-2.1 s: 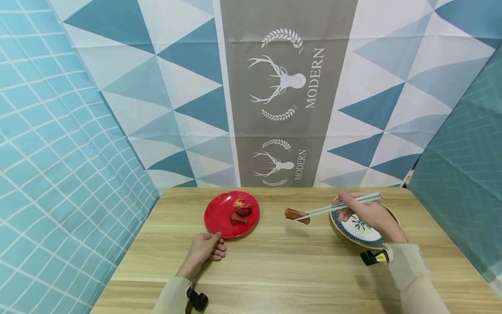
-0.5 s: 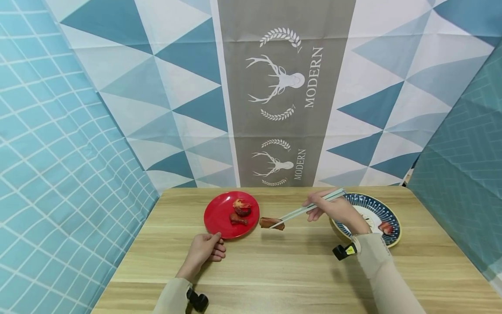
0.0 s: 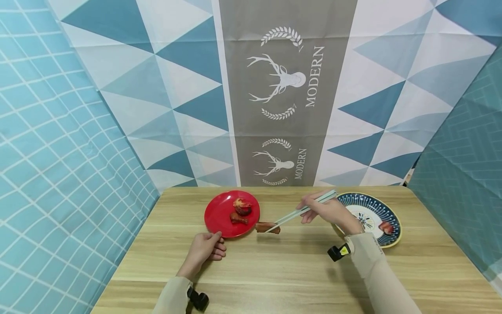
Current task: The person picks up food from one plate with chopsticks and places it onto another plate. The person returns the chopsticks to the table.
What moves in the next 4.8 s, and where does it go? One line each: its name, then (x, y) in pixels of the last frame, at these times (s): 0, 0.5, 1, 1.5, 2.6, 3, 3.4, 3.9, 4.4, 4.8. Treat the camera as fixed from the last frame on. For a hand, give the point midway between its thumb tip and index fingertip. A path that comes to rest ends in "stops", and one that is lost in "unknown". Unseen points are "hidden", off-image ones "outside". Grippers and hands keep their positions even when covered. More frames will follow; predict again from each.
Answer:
pale blue chopsticks: (301, 211) (296, 211) (289, 212) (281, 211) (266, 215) (266, 212) (267, 211) (266, 212) (264, 217) (263, 218)
long brown rib piece: (267, 228) (262, 228) (257, 231) (250, 227) (238, 227) (239, 224) (236, 225) (233, 225) stops
right hand: (297, 206) (290, 207) (284, 208) (276, 207) (262, 212) (263, 209) (261, 207) (261, 207) (258, 217) (254, 220)

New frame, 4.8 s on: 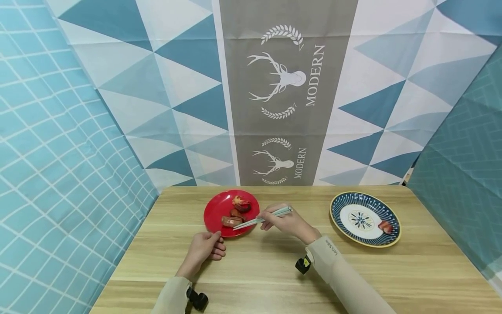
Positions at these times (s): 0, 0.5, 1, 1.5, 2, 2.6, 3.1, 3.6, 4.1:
pale blue chopsticks: (263, 218) (263, 217) (267, 216) (276, 214) (291, 217) (316, 214) (336, 215) (358, 216) (380, 223)
right hand: (254, 219) (255, 218) (259, 215) (269, 212) (286, 216) (311, 215) (330, 216) (353, 215) (372, 219)

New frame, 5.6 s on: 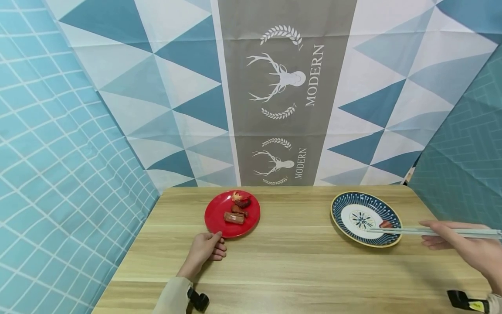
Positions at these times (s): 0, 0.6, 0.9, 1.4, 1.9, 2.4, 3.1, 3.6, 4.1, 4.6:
small red pork belly chunk: (386, 226) (386, 226) (386, 226) (386, 226) (386, 226) (386, 225) (384, 224) (383, 223) (377, 222) (374, 223)

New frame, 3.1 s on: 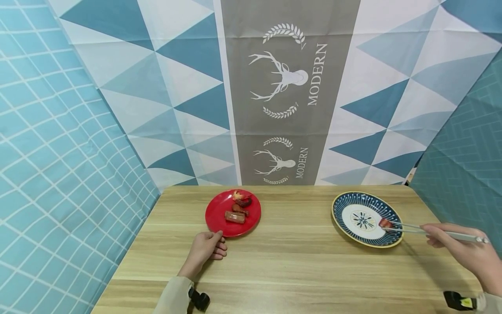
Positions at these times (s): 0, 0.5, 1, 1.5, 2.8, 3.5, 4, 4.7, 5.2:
pale blue chopsticks: (434, 232) (433, 232) (432, 231) (433, 233) (425, 225) (419, 221) (413, 219) (403, 217) (393, 214)
small red pork belly chunk: (386, 224) (385, 223) (378, 222) (375, 223) (363, 222) (354, 219) (350, 218) (342, 217) (332, 217)
right hand: (426, 229) (426, 227) (428, 226) (428, 226) (418, 219) (409, 215) (406, 215) (398, 213) (387, 211)

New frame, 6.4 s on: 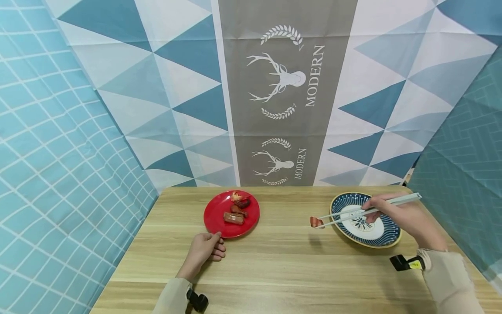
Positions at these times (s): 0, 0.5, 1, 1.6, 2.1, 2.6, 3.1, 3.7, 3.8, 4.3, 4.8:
pale blue chopsticks: (369, 210) (358, 204) (349, 202) (337, 202) (327, 203) (317, 203) (309, 204) (303, 202) (302, 202) (297, 201) (292, 200)
small red pork belly chunk: (316, 222) (310, 219) (302, 217) (295, 219) (287, 221) (282, 223) (276, 222) (271, 219) (271, 218) (266, 217) (262, 216)
right hand: (364, 204) (353, 199) (343, 197) (333, 198) (322, 199) (313, 201) (304, 202) (298, 200) (297, 200) (292, 200) (285, 199)

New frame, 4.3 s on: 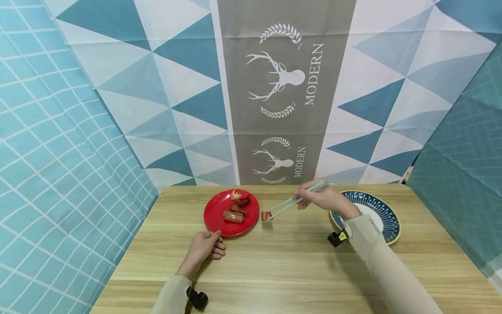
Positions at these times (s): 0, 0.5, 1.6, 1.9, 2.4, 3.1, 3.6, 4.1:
pale blue chopsticks: (296, 200) (291, 198) (283, 201) (281, 200) (281, 200) (278, 201) (274, 203) (275, 204)
small red pork belly chunk: (266, 215) (262, 214) (256, 211) (255, 209) (255, 207) (253, 207) stops
right hand: (291, 198) (285, 198) (277, 201) (275, 201) (274, 201) (269, 203) (267, 205) (266, 207)

